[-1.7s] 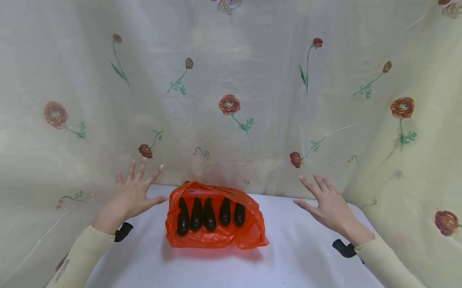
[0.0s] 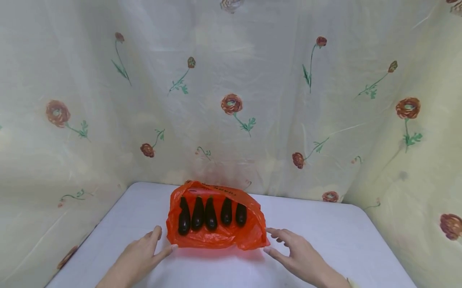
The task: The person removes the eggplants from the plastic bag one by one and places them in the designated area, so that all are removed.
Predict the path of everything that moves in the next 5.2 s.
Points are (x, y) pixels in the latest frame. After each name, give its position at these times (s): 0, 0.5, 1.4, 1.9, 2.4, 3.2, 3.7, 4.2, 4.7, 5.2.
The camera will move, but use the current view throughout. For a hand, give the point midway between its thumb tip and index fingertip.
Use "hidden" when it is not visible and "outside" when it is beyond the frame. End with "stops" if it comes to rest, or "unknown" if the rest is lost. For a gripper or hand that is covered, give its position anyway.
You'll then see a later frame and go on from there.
red plastic bag: (217, 218) (217, 218) (216, 217) (219, 217) (223, 218) (225, 219) stops
left hand: (179, 234) (195, 227) (191, 211) (197, 211) (204, 214) (210, 219) (212, 221) stops
right hand: (267, 232) (256, 243) (255, 245) (254, 240) (255, 225) (251, 207) (251, 200) (249, 196) stops

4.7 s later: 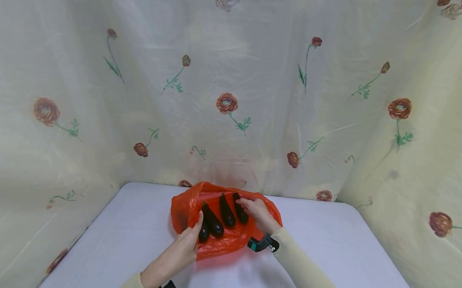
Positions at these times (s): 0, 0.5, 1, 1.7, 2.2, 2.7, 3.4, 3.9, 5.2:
dark purple eggplant: (240, 209) (240, 209) (240, 209) (242, 211) (241, 212) (241, 213) (240, 214) (239, 215) (236, 221)

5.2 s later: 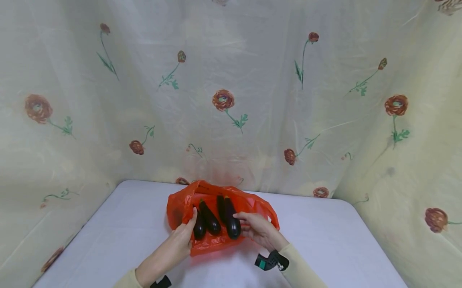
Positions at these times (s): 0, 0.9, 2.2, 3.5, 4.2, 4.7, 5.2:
dark purple eggplant: (232, 219) (235, 228) (258, 221) (293, 213) (294, 216) (293, 218) (291, 221)
right hand: (240, 209) (243, 218) (265, 211) (298, 206) (299, 209) (299, 210) (296, 213)

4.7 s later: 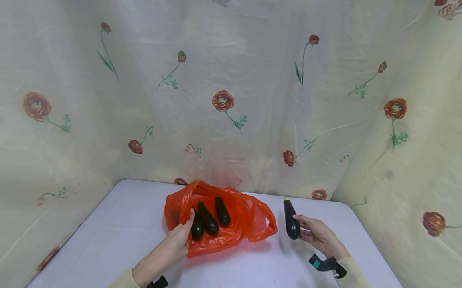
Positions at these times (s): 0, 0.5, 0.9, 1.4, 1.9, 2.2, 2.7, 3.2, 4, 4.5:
dark purple eggplant: (291, 220) (289, 223) (287, 225) (288, 226) stops
right hand: (297, 212) (295, 214) (293, 217) (293, 218) (292, 219) (291, 219) (291, 220) (292, 218) (299, 210) (295, 203)

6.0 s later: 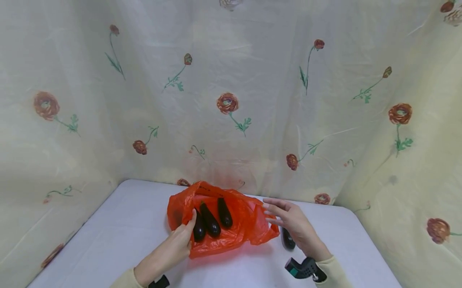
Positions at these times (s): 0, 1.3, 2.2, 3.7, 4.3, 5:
right hand: (268, 198) (242, 204) (234, 202) unknown

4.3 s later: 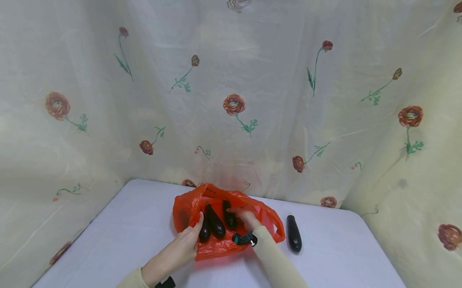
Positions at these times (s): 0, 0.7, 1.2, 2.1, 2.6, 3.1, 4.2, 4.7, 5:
dark purple eggplant: (230, 215) (230, 216) (229, 216) (226, 219) (227, 223) (230, 227) (237, 235) (243, 234) (249, 232)
right hand: (234, 205) (234, 206) (235, 205) (234, 211) (233, 215) (236, 221) (244, 226) (249, 226) (255, 224)

